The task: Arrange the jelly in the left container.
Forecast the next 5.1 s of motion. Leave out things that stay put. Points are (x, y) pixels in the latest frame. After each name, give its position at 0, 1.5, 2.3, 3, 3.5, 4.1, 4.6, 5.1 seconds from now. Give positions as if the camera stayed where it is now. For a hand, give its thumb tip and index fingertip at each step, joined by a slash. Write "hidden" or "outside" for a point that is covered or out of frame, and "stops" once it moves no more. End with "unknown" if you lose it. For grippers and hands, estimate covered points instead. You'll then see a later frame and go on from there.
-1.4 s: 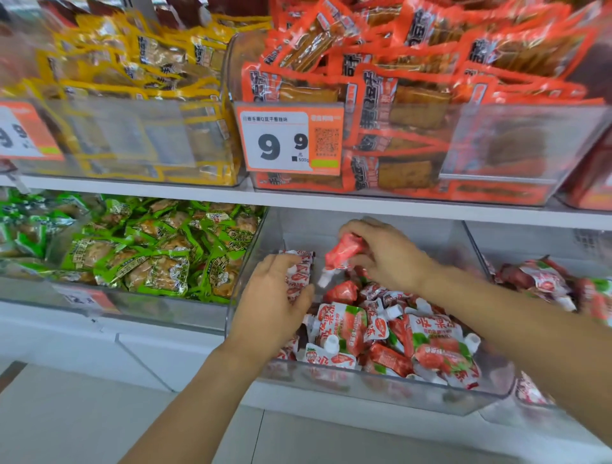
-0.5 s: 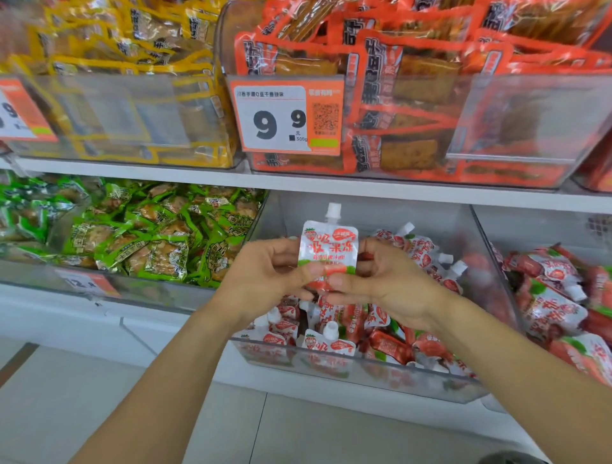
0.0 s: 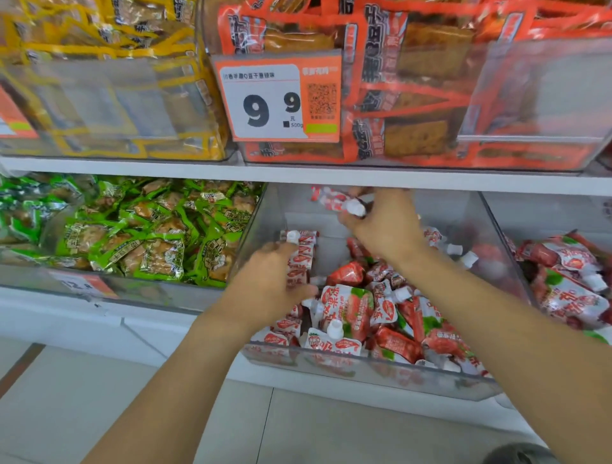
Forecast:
red and white jelly pouch: (335, 201) (299, 226) stops
red and white jelly pouch: (344, 311) (344, 311) (348, 304) (266, 270) (240, 277) (256, 276) (258, 276) (258, 269)
red and white jelly pouch: hidden hidden hidden (325, 305) (325, 305) (325, 305) (338, 297) (322, 314)
red and white jelly pouch: (346, 275) (346, 275) (346, 275) (346, 275) (338, 259) hidden hidden (324, 265)
left hand: (318, 284)/(298, 235) (317, 333)/(321, 301) (335, 340)/(336, 343) (277, 275)/(259, 252) (267, 280)/(247, 260) (275, 279)/(256, 263) (278, 283)/(259, 266) (272, 273)/(249, 260)
right hand: (343, 211)/(350, 200) (325, 357)/(324, 348) (352, 318)/(347, 282) (339, 250)/(334, 242) (340, 268)/(331, 261) (327, 304)/(315, 275) (346, 309)/(331, 287) (336, 332)/(332, 298)

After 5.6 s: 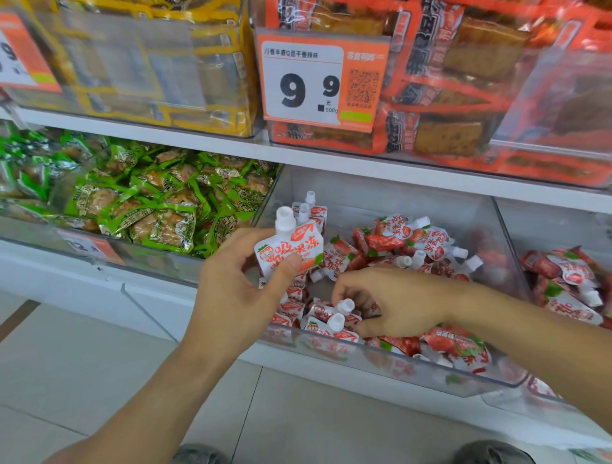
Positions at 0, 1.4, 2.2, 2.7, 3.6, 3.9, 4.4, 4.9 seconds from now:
red and white jelly pouch: (290, 251) (328, 297) (343, 299) stops
red and white jelly pouch: (337, 258) (337, 258) (337, 257) (357, 237) (350, 241) (337, 280) (341, 283) (345, 284)
left hand: (300, 254)/(294, 237) (347, 319)/(331, 255) (354, 318)/(350, 277) (353, 299)/(334, 270) (351, 257)/(332, 218) (356, 329)/(354, 281) (361, 324)/(353, 249) (364, 320)/(356, 270)
right hand: (354, 329)/(336, 308) (339, 299)/(323, 292) (342, 266)/(350, 253) (353, 237)/(362, 223) (339, 249)/(354, 232) (330, 277)/(326, 261) (360, 284)/(330, 283) (378, 299)/(401, 289)

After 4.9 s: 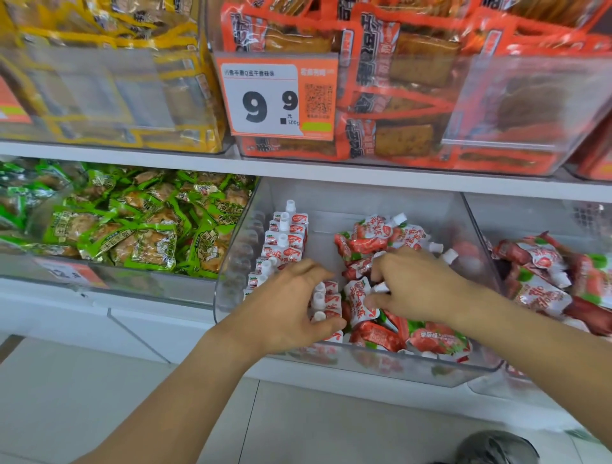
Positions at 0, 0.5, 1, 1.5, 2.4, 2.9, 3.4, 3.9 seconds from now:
red and white jelly pouch: (361, 301) (366, 254) (321, 262) (322, 271) hidden hidden hidden hidden
red and white jelly pouch: (435, 337) (435, 337) (435, 337) (435, 337) (438, 317) (378, 257) (318, 262) (317, 273)
left hand: (347, 320)/(337, 273) (346, 318)/(341, 276) (344, 315)/(343, 264) (343, 323)/(341, 273) (394, 304)/(402, 283) (384, 268)/(356, 237) (328, 266)/(296, 247) (332, 279)/(298, 257)
right hand: (361, 299)/(383, 287) (368, 232)/(374, 228) (319, 271)/(319, 258) (323, 276)/(314, 268) (430, 331)/(411, 260) (444, 280)/(439, 270) (394, 312)/(405, 314) (387, 329)/(395, 310)

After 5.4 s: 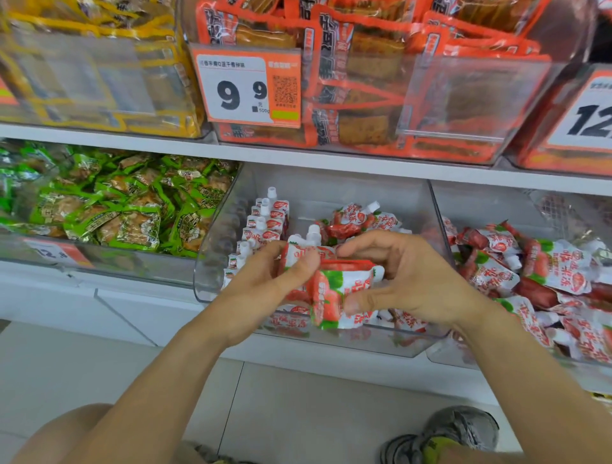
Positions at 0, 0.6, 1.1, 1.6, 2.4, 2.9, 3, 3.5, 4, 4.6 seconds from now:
red and white jelly pouch: (304, 263) (310, 257) (325, 252) (306, 203) (298, 240) hidden hidden hidden hidden hidden
red and white jelly pouch: (344, 295) (350, 266) (344, 261) (311, 203) (298, 223) (303, 223) (305, 225) (319, 231) (320, 230) (314, 235)
red and white jelly pouch: hidden hidden hidden hidden hidden (331, 231) (331, 230) (339, 224) (348, 199) (285, 191)
left hand: (318, 253)/(314, 251) (332, 267)/(326, 252) (330, 280)/(317, 224) (299, 296)/(304, 270) (311, 294)/(301, 267) (299, 228)/(297, 214) (303, 223)/(302, 207) (312, 237)/(309, 219) (310, 237)/(300, 230) (283, 198)/(271, 172)
right hand: (352, 312)/(340, 262) (344, 266)/(341, 239) (341, 301)/(337, 233) (297, 222)/(320, 193) (299, 246)/(304, 224) (328, 243)/(312, 212) (330, 252)/(319, 218) (338, 247)/(339, 220) (348, 194)/(359, 205) (336, 215)/(324, 208)

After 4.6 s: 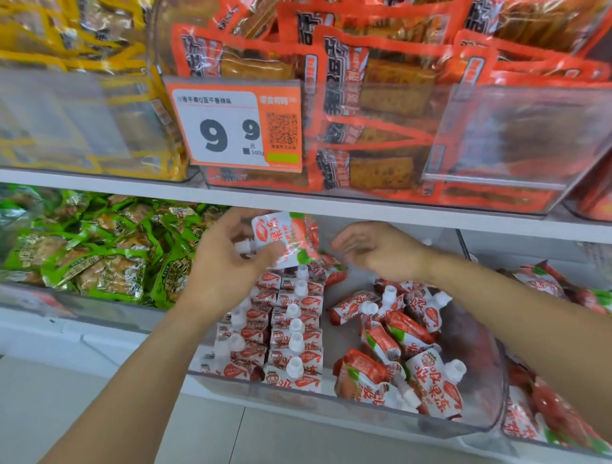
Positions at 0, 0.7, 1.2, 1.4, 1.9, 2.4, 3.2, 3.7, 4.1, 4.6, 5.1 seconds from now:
red and white jelly pouch: (328, 268) (328, 268) (302, 273) (301, 274) (298, 273) hidden hidden hidden hidden hidden hidden
red and white jelly pouch: (285, 239) (236, 246) (237, 241) (237, 237) (266, 243) (318, 226) (302, 262) stops
red and white jelly pouch: hidden hidden hidden hidden (341, 279) (341, 279) (341, 279) (340, 281) (347, 262) (317, 244) (306, 245)
left hand: (283, 244)/(269, 214) (246, 249)/(232, 232) (248, 244)/(238, 226) (245, 239)/(237, 223) (268, 242)/(267, 232) (307, 305)/(303, 275) (313, 315)/(310, 290) (313, 317)/(310, 297) stops
right hand: (346, 257)/(332, 249) (323, 259)/(316, 251) (312, 276)/(294, 264) (318, 278)/(292, 267) (325, 240)/(315, 228) (313, 230)/(328, 238) (332, 263)/(307, 252) (340, 306)/(338, 267) (354, 250)/(359, 246) (327, 240)/(329, 227) (318, 245)/(323, 242)

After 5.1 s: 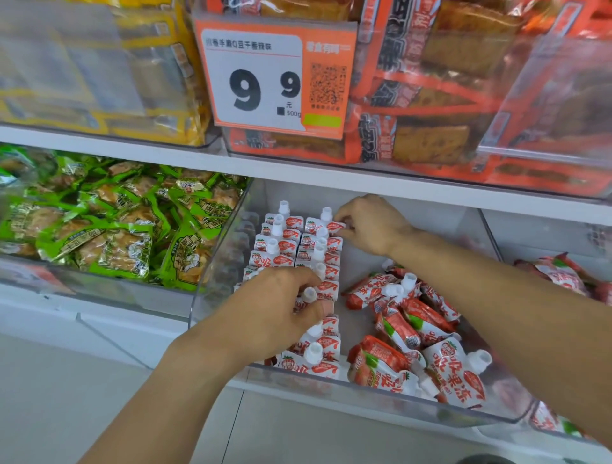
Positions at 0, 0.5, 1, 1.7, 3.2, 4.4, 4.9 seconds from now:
red and white jelly pouch: (454, 373) (454, 373) (454, 373) (454, 373) (326, 271) (374, 378) (389, 380)
red and white jelly pouch: (379, 376) (379, 376) (379, 376) (379, 376) (303, 252) (382, 291) (387, 343)
left hand: (334, 299)/(326, 283) (331, 299)/(321, 290) (330, 300)/(321, 288) (330, 304)/(323, 286) (322, 288)/(304, 249) (392, 309)/(380, 279) (409, 392)/(403, 348)
right hand: (333, 229)/(337, 225) (334, 222)/(338, 221) (332, 240)/(332, 237) (335, 242)/(335, 209) (397, 336)/(385, 308) (372, 369)/(363, 311) (397, 352)/(387, 337)

